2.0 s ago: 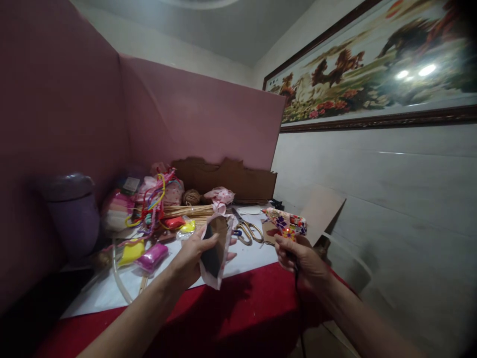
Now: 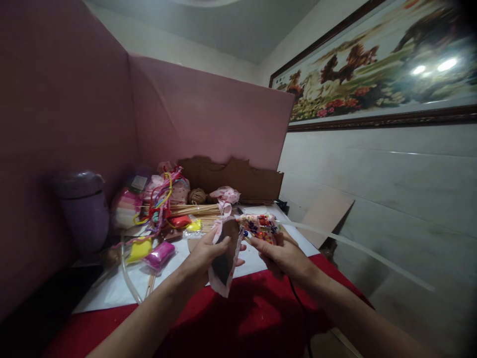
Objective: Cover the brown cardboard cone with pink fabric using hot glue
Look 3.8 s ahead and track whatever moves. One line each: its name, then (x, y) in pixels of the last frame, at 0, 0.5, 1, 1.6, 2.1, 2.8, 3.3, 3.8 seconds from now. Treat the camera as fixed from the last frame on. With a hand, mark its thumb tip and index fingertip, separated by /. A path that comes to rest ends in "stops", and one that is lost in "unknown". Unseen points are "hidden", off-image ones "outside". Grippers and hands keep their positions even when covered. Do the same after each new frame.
left hand: (235, 238)/(234, 228) (236, 239)/(235, 230) (238, 243)/(235, 230) (240, 247)/(236, 228) (240, 251)/(236, 228) (237, 248)/(235, 224) stops
right hand: (250, 236)/(267, 259) (248, 236)/(262, 254) (246, 238)/(261, 258) (243, 242)/(261, 264) (243, 243)/(260, 264) (248, 237)/(260, 254) (244, 240)/(259, 259) (247, 237)/(262, 258)

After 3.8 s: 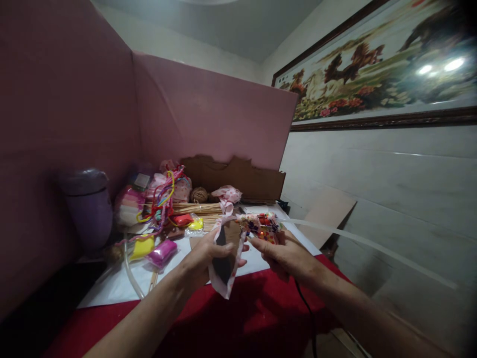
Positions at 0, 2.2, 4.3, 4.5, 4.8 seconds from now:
cardboard semicircle covered in pink fabric: (227, 256) (228, 226) hidden (232, 218) (234, 214)
floral hot glue gun with long glue stick: (263, 227) (267, 229) hidden (271, 218) (272, 219)
left hand: (239, 248)/(238, 224) (239, 248)/(243, 231) (324, 267)/(316, 276) (298, 280)/(285, 286) (253, 234)/(244, 222)
right hand: (250, 236)/(264, 257) (247, 236)/(247, 231) unknown

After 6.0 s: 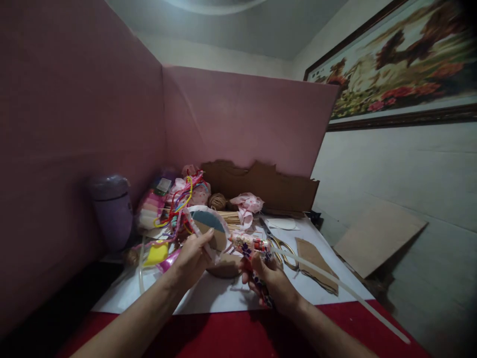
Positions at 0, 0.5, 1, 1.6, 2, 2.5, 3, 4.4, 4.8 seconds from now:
cardboard semicircle covered in pink fabric: (208, 230) (210, 235) (212, 237) (216, 239) stops
left hand: (218, 231)/(220, 232) (222, 234)/(221, 234) (222, 234)/(222, 234) (224, 237)/(225, 240) stops
right hand: (251, 251)/(238, 268) (246, 257)/(240, 281) (245, 259)/(241, 282) stops

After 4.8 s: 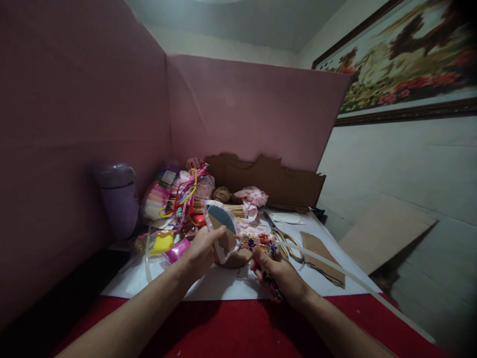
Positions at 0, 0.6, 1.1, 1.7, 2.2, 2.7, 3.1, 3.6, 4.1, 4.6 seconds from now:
right hand: (254, 245)/(251, 270) (254, 244)/(252, 269) (252, 247)/(250, 273) (253, 247)/(252, 274) (255, 245)/(253, 270) (256, 243)/(254, 270) (254, 246)/(254, 272) (256, 245)/(254, 270) (254, 248)/(261, 272) (251, 249)/(256, 272)

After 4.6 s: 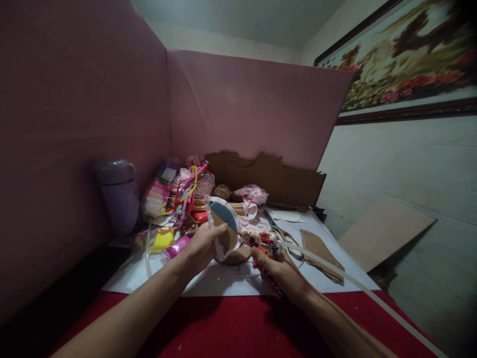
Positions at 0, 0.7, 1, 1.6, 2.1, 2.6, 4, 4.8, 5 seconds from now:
left hand: (231, 225)/(230, 226) (233, 226)/(232, 227) (234, 229)/(235, 227) (236, 229)/(236, 226) (236, 231)/(236, 228) (235, 232)/(235, 228) (236, 235)/(237, 231) stops

